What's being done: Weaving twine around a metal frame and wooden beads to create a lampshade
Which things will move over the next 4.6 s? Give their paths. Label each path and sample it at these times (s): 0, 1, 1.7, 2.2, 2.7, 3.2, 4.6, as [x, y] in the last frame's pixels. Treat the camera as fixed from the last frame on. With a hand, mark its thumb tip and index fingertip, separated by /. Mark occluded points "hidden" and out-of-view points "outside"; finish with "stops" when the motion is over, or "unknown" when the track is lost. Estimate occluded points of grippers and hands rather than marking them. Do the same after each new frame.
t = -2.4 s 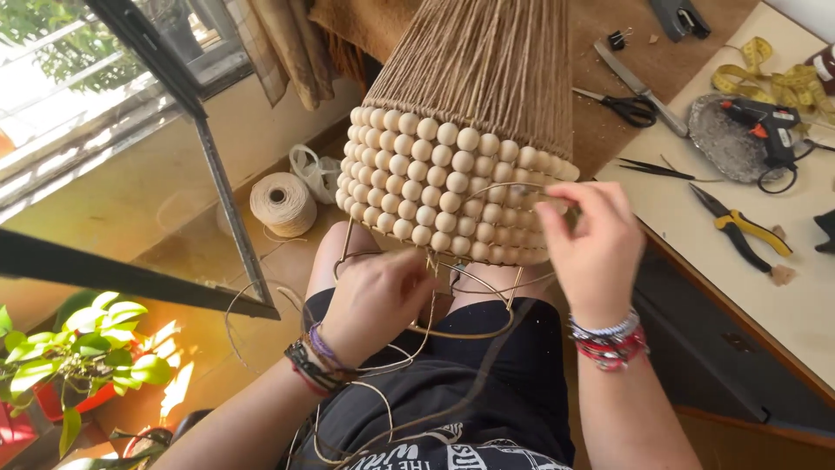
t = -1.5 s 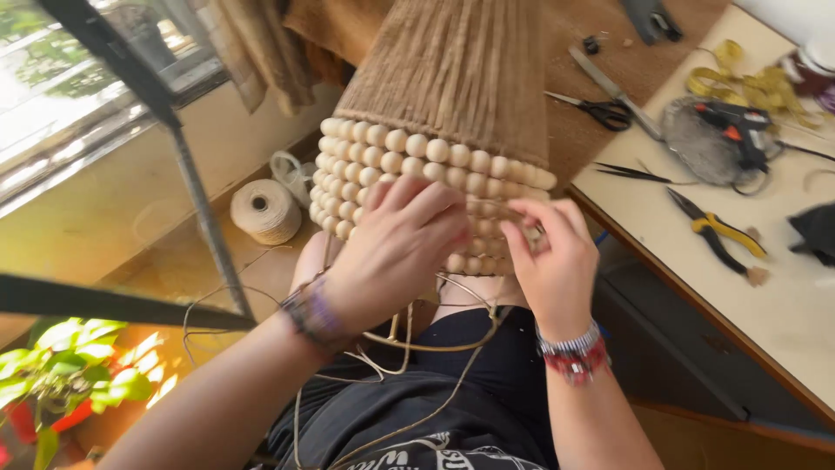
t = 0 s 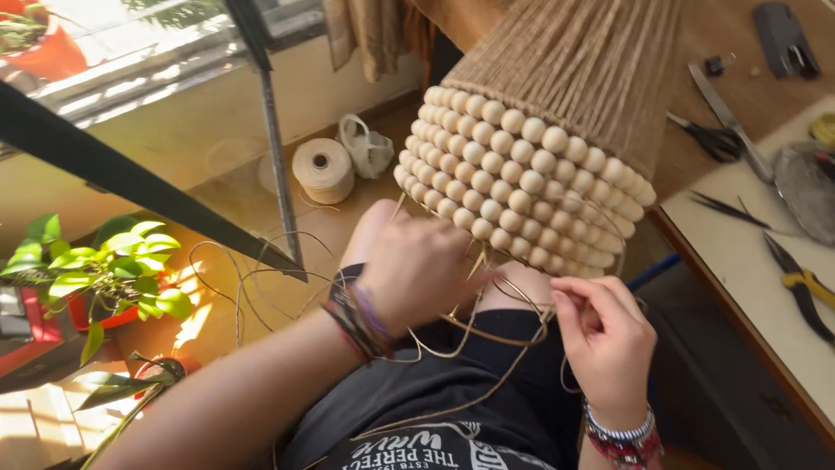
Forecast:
long beige twine strand: [463, 339] [508, 284] [510, 283] [459, 293] [496, 313] [488, 308] [485, 271]
left hand: [484, 266]/[452, 255] [465, 298]/[449, 302] [470, 334]/[452, 324] [419, 299]/[399, 308] [462, 312]/[445, 316] [466, 299]/[450, 294] [477, 280]/[468, 275]
right hand: [556, 289]/[553, 286] [541, 308]/[545, 305] [546, 246]/[565, 222] [597, 298]/[601, 320] [534, 319]/[521, 330] [501, 317]/[497, 296] [502, 267]/[488, 274]

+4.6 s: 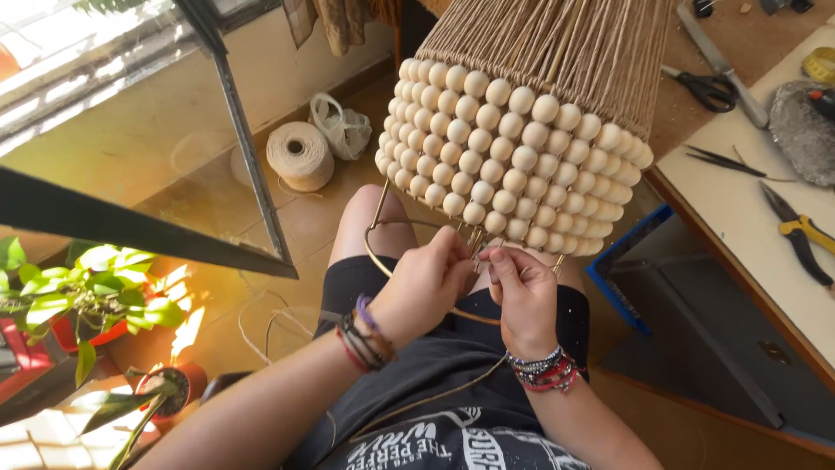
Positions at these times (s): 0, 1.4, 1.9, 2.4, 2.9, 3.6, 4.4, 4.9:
left hand: [472, 267]/[462, 262] [483, 243]/[475, 244] [480, 237]/[476, 247] [486, 238]/[484, 248] [473, 251]/[471, 265] [467, 273]/[464, 291] [479, 247]/[469, 250] [490, 242]/[481, 244]
right hand: [496, 250]/[482, 258] [486, 253]/[485, 249] [483, 252]/[481, 248] [504, 255]/[495, 255] [495, 245]/[481, 253] [491, 247]/[487, 273] [478, 272]/[472, 287] [495, 272]/[493, 282]

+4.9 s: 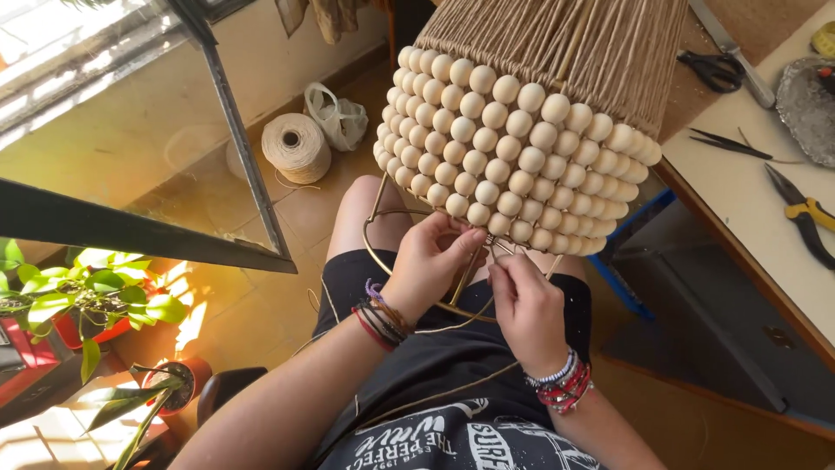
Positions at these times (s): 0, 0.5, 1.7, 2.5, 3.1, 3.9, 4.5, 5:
long beige twine strand: [493, 251] [495, 267] [494, 270] [518, 259] [487, 253] [512, 257] [525, 343] [536, 337]
left hand: [489, 234]/[479, 236] [486, 230]/[483, 219] [500, 252]/[475, 244] [498, 267]/[500, 251] [497, 267]/[489, 236] [495, 271]/[493, 258] [492, 316]/[505, 310] [513, 328]/[496, 343]
right hand: [494, 265]/[492, 275] [500, 275]/[507, 238] [491, 267]/[484, 271] [560, 265]/[547, 256] [508, 239]/[502, 245] [505, 256]/[500, 258] [593, 372]/[578, 375] [570, 350]/[562, 342]

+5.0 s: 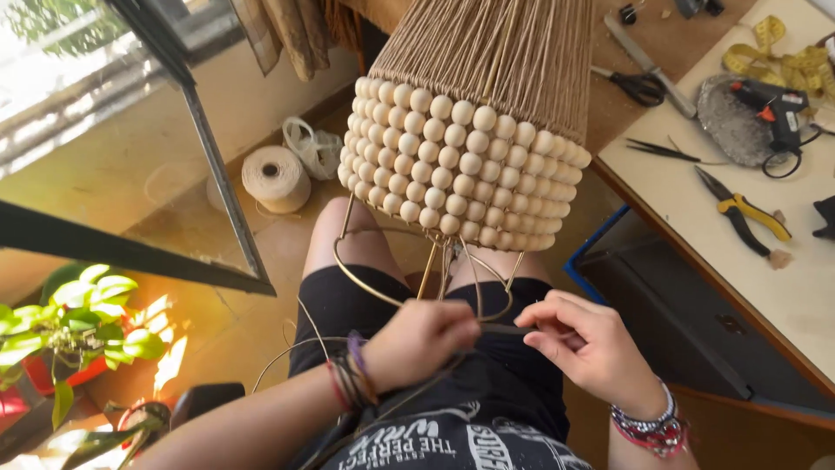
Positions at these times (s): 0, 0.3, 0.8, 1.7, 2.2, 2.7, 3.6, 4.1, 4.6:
long beige twine strand: [498, 329] [496, 347] [454, 328] [329, 457] [347, 424] [362, 367] [513, 336] [522, 323] [506, 356]
left hand: [477, 324]/[463, 340] [492, 351]/[463, 364] [450, 356]/[447, 353] outside outside [277, 343]/[293, 333] [468, 315]/[496, 282] [465, 339]/[494, 308] [492, 337]/[483, 341]
right hand: [528, 337]/[521, 332] [492, 354]/[489, 348] [453, 317]/[438, 297] [431, 297]/[418, 288] [431, 303]/[419, 292] [454, 304]/[441, 290] [596, 309]/[561, 307] [599, 341]/[554, 339] [554, 351]/[524, 356]

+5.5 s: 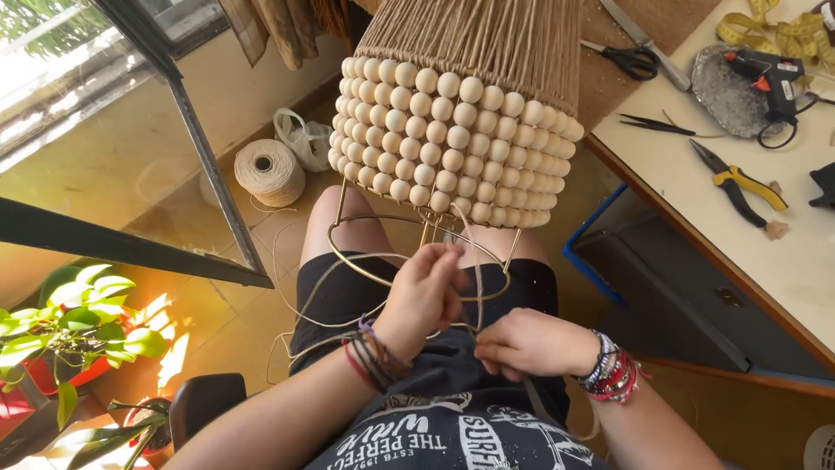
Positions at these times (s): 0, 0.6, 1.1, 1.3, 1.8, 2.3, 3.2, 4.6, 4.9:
long beige twine strand: [478, 307] [470, 254] [464, 300] [485, 323] [530, 317] [503, 329] [453, 336] [443, 296] [443, 289]
left hand: [452, 256]/[460, 256] [450, 279]/[444, 301] [464, 296]/[466, 286] [469, 298]/[462, 298] [530, 336]/[499, 333] [501, 324]/[478, 327] [426, 307]/[421, 327] [413, 329]/[412, 339] [423, 307]/[405, 324]
right hand: [478, 347]/[486, 371] [491, 287]/[483, 251] [463, 318]/[471, 327] [508, 334]/[513, 343] [544, 334]/[552, 343] [511, 335]/[509, 339] [488, 276]/[489, 302] [446, 242]/[439, 262] [433, 261]/[434, 276]

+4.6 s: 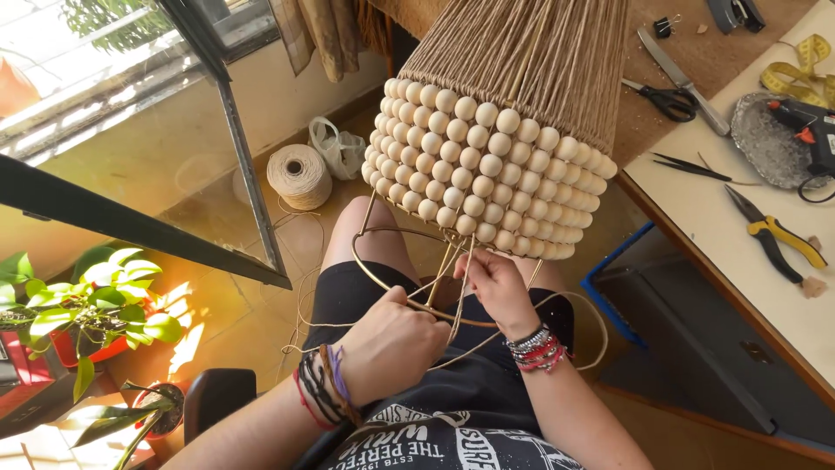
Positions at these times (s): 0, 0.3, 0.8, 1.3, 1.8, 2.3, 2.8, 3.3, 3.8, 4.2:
long beige twine strand: [458, 311] [459, 304] [465, 301] [439, 280] [460, 301] [460, 312] [452, 302] [435, 305] [443, 315] [445, 322]
left hand: [425, 341]/[423, 351] [438, 320]/[418, 335] [440, 335]/[433, 343] [412, 294]/[398, 308] [450, 313]/[436, 300] [438, 307]/[436, 309] [427, 362]/[409, 366] [403, 260]/[415, 296] [415, 269]/[418, 305] [414, 271]/[413, 312]
right hand: [466, 257]/[457, 276] [451, 275]/[450, 290] [443, 294]/[446, 298] [459, 257]/[459, 269] [445, 289]/[442, 300] [453, 266]/[451, 280] [460, 262]/[463, 285] [437, 288]/[446, 294] [451, 285]/[449, 292] [449, 275]/[452, 292]

